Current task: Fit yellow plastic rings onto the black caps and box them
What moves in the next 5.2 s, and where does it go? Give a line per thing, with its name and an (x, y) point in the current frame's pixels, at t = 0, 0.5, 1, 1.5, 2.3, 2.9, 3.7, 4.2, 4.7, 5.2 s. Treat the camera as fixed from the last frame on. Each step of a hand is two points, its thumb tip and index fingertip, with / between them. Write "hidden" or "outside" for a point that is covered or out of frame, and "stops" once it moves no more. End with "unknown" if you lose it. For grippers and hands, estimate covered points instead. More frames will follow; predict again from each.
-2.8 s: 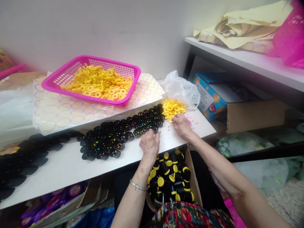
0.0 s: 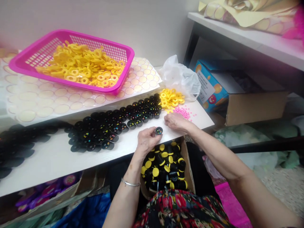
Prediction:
yellow plastic ring: hidden hidden hidden (169, 113) (170, 111) (162, 126) (160, 129) (160, 132) (158, 130) (156, 128)
left hand: (160, 134)/(158, 135) (161, 135)/(157, 137) (160, 135)/(156, 138) (159, 135)/(157, 137) (159, 134)/(158, 135) (157, 137)/(158, 128) (160, 125)/(156, 129) (161, 127)/(157, 129) (159, 124)/(156, 128) unknown
right hand: (167, 123)/(168, 124) (166, 123)/(165, 125) (160, 130)/(161, 133) (175, 113)/(174, 114) (169, 115)/(172, 113) (164, 129)/(167, 126) (158, 134)/(162, 130) (161, 127)/(160, 130) (159, 124)/(159, 128) (157, 122)/(158, 125)

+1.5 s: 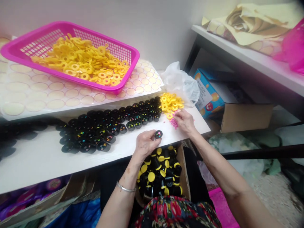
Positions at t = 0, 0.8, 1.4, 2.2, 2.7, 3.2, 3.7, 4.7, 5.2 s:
black cap: (158, 134) (158, 133) (158, 133) (159, 136) (161, 138) (159, 135) (156, 133) (171, 162) (175, 169)
yellow plastic ring: (170, 116) (170, 114) (163, 128) (160, 131) (161, 135) (159, 132) (156, 130) (172, 162) (176, 170)
left hand: (159, 137)/(156, 140) (159, 137)/(157, 138) (156, 139)/(157, 130) (161, 128)/(156, 131) (162, 130)/(157, 132) (160, 126)/(156, 131) unknown
right hand: (176, 116)/(174, 118) (169, 118)/(172, 117) (165, 132)/(168, 129) (159, 136)/(162, 133) (161, 129)/(160, 132) (159, 127)/(160, 131) (157, 124)/(158, 128) (174, 149)/(167, 152) (177, 176)/(169, 159)

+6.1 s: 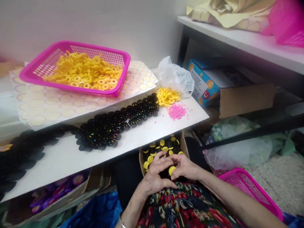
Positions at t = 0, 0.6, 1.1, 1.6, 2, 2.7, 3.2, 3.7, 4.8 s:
left hand: (177, 185)/(175, 163) (142, 123)/(141, 124) (149, 129)/(150, 131) (153, 132)/(149, 125) (154, 131)/(151, 127) stops
right hand: (170, 177)/(165, 164) (164, 132)/(163, 134) (160, 124)/(160, 127) (163, 128)/(162, 128) (160, 125)/(159, 128) (160, 126)/(160, 128) (151, 127)/(150, 129) (152, 127)/(152, 132) (163, 101)/(164, 102)

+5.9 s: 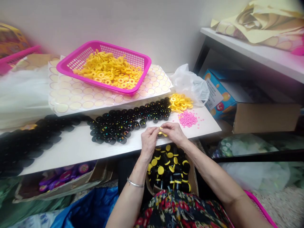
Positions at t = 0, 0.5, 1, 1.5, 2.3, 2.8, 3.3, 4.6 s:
black cap: (161, 135) (161, 135) (161, 136) (159, 133) (175, 155) (174, 168) (179, 177) hidden
yellow plastic ring: (162, 132) (161, 133) (162, 133) (160, 131) (176, 155) (175, 168) (179, 178) hidden
left hand: (159, 128)/(161, 129) (160, 127)/(160, 128) (161, 126)/(160, 130) (155, 132)/(154, 127) (176, 156)/(178, 153) (178, 172)/(177, 169) (175, 181)/(180, 177) (170, 119)/(168, 116)
right hand: (161, 130)/(160, 130) (160, 126)/(159, 130) (161, 126)/(161, 131) (167, 130)/(167, 132) (175, 169)/(167, 148) (172, 175)/(168, 166) (173, 187)/(173, 173) (174, 119)/(173, 122)

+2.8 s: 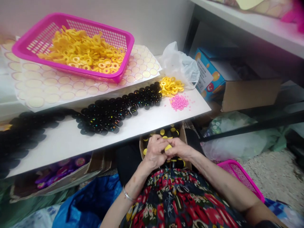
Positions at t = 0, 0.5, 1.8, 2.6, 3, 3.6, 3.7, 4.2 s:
black cap: (168, 148) (173, 156) hidden hidden hidden hidden hidden hidden
yellow plastic ring: (168, 148) (173, 156) hidden hidden hidden hidden hidden hidden
left hand: (172, 151)/(171, 149) (170, 159)/(174, 155) (160, 103)/(158, 100) (160, 118)/(158, 113) stops
right hand: (166, 154)/(162, 147) (168, 165)/(168, 153) (165, 103)/(165, 106) (164, 111)/(163, 113) (167, 107)/(164, 109) (159, 113)/(157, 115) stops

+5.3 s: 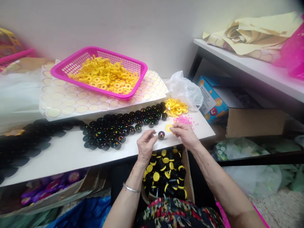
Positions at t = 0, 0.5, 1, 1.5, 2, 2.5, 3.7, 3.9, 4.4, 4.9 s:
black cap: (161, 135) (161, 135) (162, 136) (162, 138) (162, 138) (166, 141) (178, 196) (179, 198) hidden hidden
yellow plastic ring: (169, 127) (163, 143) (162, 134) (163, 136) (162, 136) (167, 139) (178, 196) (180, 198) hidden hidden
left hand: (157, 137)/(157, 131) (162, 141)/(162, 142) (159, 130)/(161, 133) (162, 130)/(162, 132) (161, 130)/(162, 132) (173, 146)/(169, 139) (180, 198)/(181, 196) (178, 201)/(180, 202) (159, 165)/(163, 162) (166, 118)/(166, 116)
right hand: (171, 129)/(172, 131) (164, 147)/(160, 141) (161, 137)/(161, 135) (162, 129)/(161, 134) (161, 129)/(161, 133) (178, 135)/(172, 136) (177, 204)/(172, 187) (175, 210)/(170, 192) (167, 187)/(165, 172) (184, 126)/(181, 126)

